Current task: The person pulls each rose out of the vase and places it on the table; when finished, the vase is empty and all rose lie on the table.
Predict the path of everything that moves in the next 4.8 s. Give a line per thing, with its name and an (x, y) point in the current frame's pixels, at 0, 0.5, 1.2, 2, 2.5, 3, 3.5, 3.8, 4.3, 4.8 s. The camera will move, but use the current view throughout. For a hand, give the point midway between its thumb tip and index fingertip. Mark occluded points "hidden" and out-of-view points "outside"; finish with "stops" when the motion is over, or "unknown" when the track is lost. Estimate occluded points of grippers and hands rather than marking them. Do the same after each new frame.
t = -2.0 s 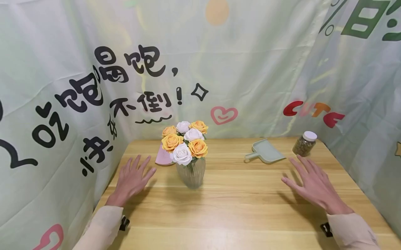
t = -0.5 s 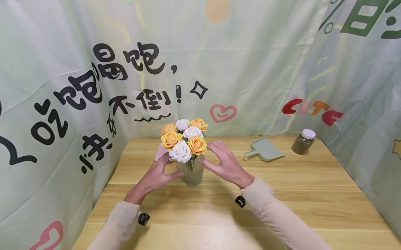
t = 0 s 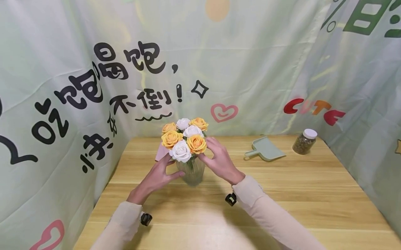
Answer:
orange rose: (197, 144) (208, 124) (216, 118) (233, 98) (298, 69) (341, 97) (333, 143) (331, 157) (326, 165) (327, 164)
right hand: (199, 148) (207, 128) (214, 125) (224, 116) (278, 90) (333, 119) (338, 161) (337, 172) (337, 178) (341, 168)

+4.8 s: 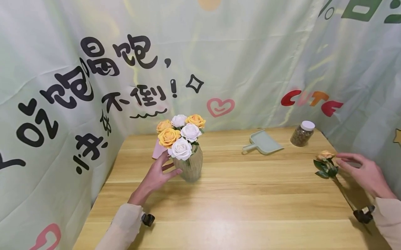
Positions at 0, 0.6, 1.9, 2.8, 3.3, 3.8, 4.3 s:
orange rose: (196, 121) (196, 121) (199, 118) (215, 95) (271, 62) (289, 77) (299, 115)
right hand: (339, 159) (277, 135) (200, 134) (209, 116) (252, 85) (282, 101) (305, 135)

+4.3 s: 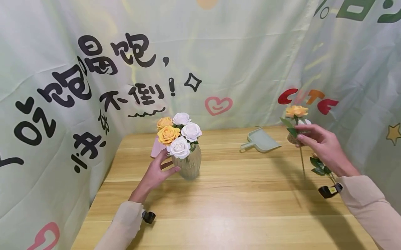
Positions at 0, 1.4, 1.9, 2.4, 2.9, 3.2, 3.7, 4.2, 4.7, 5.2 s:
orange rose: (296, 112) (296, 154) stops
white rose: (191, 132) (191, 132) (191, 132) (191, 132) (190, 131) (192, 127) (193, 113) (191, 116) (200, 103) (206, 107)
right hand: (301, 133) (307, 165) (287, 139) (230, 134) (195, 146) (195, 140) (196, 131) (190, 135) (190, 124) (200, 125)

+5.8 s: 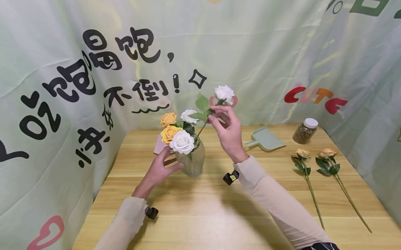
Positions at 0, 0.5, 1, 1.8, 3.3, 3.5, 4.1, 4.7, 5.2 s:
white rose: (224, 94) (274, 65) (280, 92) (279, 157) (277, 163) stops
white rose: (182, 142) (182, 142) (182, 142) (182, 142) (182, 142) (182, 142) (176, 143) (201, 124) (214, 115)
right hand: (214, 112) (257, 86) (278, 112) (284, 170) (247, 134) (222, 139) (189, 154) (200, 133) (208, 128)

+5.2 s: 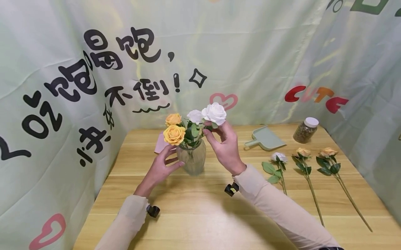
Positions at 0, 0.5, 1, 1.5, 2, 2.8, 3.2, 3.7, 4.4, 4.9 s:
white rose: (214, 114) (248, 88) (269, 92) (254, 141) (248, 156) (252, 196) stops
ribbed glass vase: (192, 158) (192, 158) (192, 158) (192, 158) (192, 158) (192, 158) (192, 158) (196, 158) (217, 159) (217, 158)
left hand: (185, 153) (185, 153) (185, 153) (184, 153) (185, 153) (184, 154) (185, 153) (190, 153) (210, 151) (205, 147)
right hand: (209, 127) (233, 103) (262, 109) (257, 155) (251, 168) (242, 147) (208, 148) (207, 148) (230, 149) (227, 146)

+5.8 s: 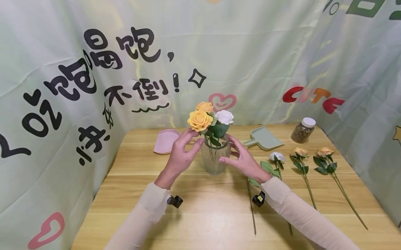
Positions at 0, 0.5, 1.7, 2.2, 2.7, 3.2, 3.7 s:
orange rose: (200, 121) (189, 107) (150, 77) (149, 92) (182, 144) (188, 153) (187, 153)
left hand: (207, 138) (202, 124) (173, 95) (162, 114) (186, 160) (192, 167) (189, 164)

